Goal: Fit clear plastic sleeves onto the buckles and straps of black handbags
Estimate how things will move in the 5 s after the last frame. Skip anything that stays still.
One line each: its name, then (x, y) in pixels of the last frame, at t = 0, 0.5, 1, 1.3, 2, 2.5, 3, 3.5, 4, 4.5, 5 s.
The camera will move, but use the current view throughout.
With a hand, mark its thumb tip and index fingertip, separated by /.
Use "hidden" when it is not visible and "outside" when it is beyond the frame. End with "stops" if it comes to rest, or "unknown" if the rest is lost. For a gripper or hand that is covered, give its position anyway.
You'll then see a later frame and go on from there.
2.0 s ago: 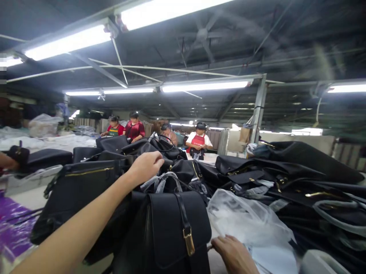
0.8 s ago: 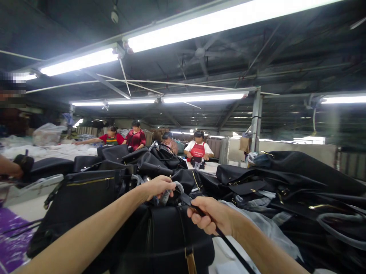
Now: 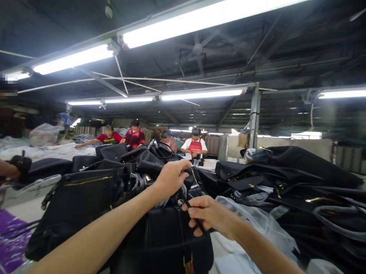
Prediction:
black leather tag with gold ring and thin strap: (188, 204) (188, 207) (186, 205) (185, 202) (185, 202) (185, 204) (188, 209) (194, 201) (192, 213) (190, 227) (184, 254)
left hand: (186, 175)/(190, 170) (185, 198)/(191, 205) (186, 209)/(187, 209) (187, 209)/(182, 207) (185, 212)/(183, 211) (185, 214)/(182, 211) (183, 213)/(186, 219) (185, 201)/(188, 206) (189, 200)/(191, 205) (183, 196)/(179, 211) (196, 214)/(192, 220)
right hand: (184, 211)/(183, 212) (201, 231)/(192, 227) (193, 216)/(190, 207) (190, 217)/(188, 208) (191, 215)/(191, 208) (192, 212)/(193, 208) (190, 209)/(195, 212) (196, 206)/(206, 210) (190, 219)/(197, 222) (197, 232)/(207, 241) outside

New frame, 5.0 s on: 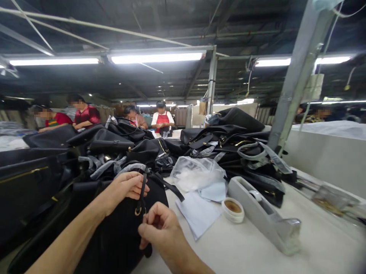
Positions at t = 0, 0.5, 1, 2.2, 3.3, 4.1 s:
black leather tag with gold ring and thin strap: (139, 212) (134, 204) (134, 197) (149, 187) (149, 187) (148, 183)
translucent plastic sleeve: (197, 213) (197, 213) (197, 213) (179, 206) (116, 229) (148, 220)
left hand: (148, 177)/(146, 184) (146, 185)/(143, 189) (145, 182)/(143, 185) (176, 229)/(187, 219) (153, 209)/(158, 208) (146, 169)/(143, 165)
right hand: (132, 234)/(146, 229) (196, 221)/(193, 211) (230, 207)/(233, 211) (199, 220)/(202, 225) (167, 233)/(158, 221) (165, 188)/(171, 191)

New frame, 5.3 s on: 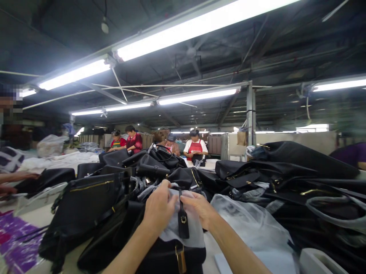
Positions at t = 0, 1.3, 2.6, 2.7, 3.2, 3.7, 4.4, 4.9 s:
black leather tag with gold ring and thin strap: (184, 224) (185, 224) (187, 218) (186, 221) (190, 221) stops
translucent plastic sleeve: (182, 225) (184, 221) (184, 229) (185, 230) (183, 227) (187, 220) (190, 223) (190, 222)
left hand: (173, 196)/(172, 191) (185, 221)/(177, 214) (183, 205)/(183, 204) (180, 206)/(183, 203) (181, 204)/(183, 203) (183, 191)/(183, 199) (193, 204)/(192, 204) (191, 204)/(189, 201)
right hand: (179, 198)/(179, 196) (199, 189)/(185, 204) (185, 204)/(186, 211) (184, 207)/(185, 210) (183, 219)/(185, 222) (185, 225)/(184, 220) (186, 227)/(185, 228) (187, 236)/(191, 200)

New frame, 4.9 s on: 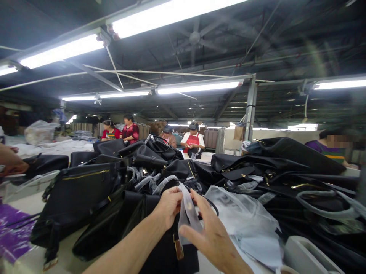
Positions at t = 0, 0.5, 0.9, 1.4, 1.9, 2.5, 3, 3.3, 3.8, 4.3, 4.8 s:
black leather tag with gold ring and thin strap: (189, 211) (189, 210) (191, 209) (192, 207) (199, 213) (198, 212) (193, 203) (190, 203) hidden hidden hidden
translucent plastic sleeve: (189, 214) (191, 208) (190, 206) (198, 206) (201, 210) (200, 211) (195, 203) (192, 200) (190, 199) (192, 201) (192, 204)
left hand: (191, 196)/(188, 193) (186, 189)/(181, 191) (185, 186)/(181, 190) (188, 191)/(186, 191) (192, 196)/(191, 192) (193, 196)/(192, 193) (183, 185)/(192, 186) (178, 178)/(186, 179) (185, 190)/(191, 194) (186, 190)/(188, 189) (186, 183)/(192, 184)
right hand: (186, 227)/(190, 192) (211, 210)/(204, 199) (185, 229)/(212, 206) (200, 209)/(201, 208) (199, 212)/(201, 206) (202, 219)/(204, 206) (200, 204)/(195, 209) (195, 199)/(190, 204) (191, 197)/(190, 199) (193, 199)/(192, 199) (194, 219)/(184, 199)

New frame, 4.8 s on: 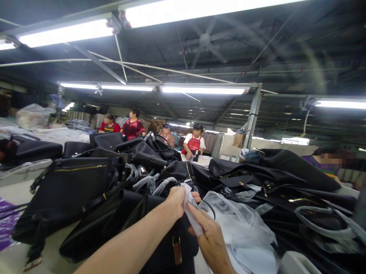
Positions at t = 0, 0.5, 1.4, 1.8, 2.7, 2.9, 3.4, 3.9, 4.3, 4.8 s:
translucent plastic sleeve: (193, 209) (190, 209) (195, 213) (197, 215) (195, 211) (195, 218) (188, 232) (193, 230) (189, 232) (187, 234)
left hand: (187, 187)/(194, 188) (189, 196)/(190, 189) (191, 198)/(188, 194) (191, 197)/(185, 192) (191, 195)/(186, 193) (191, 199)/(186, 195) (190, 201)/(183, 196) (191, 201)/(189, 207) (188, 199)/(185, 205) (192, 202)/(188, 207)
right hand: (195, 226)/(186, 204) (202, 215)/(193, 219) (194, 207)/(191, 204) (198, 217)/(190, 201) (204, 232)/(194, 212) (211, 235)/(200, 204) (187, 212)/(185, 208) (189, 215)/(187, 210) (185, 203)/(186, 210) (192, 212)/(184, 215)

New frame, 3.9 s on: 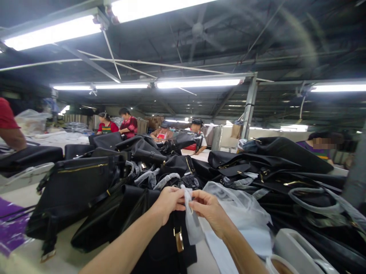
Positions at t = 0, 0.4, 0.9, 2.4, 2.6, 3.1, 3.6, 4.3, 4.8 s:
black leather tag with gold ring and thin strap: (193, 225) (190, 227) (188, 228) (184, 220) hidden hidden hidden hidden hidden
translucent plastic sleeve: (192, 217) (189, 219) (188, 221) (184, 212) (184, 213) (186, 214) (179, 219) stops
small piece of clear tape: hidden hidden hidden hidden outside hidden hidden (181, 185) (181, 188)
right hand: (188, 203)/(186, 200) (184, 194)/(186, 200) (192, 201)/(184, 204) outside outside unknown

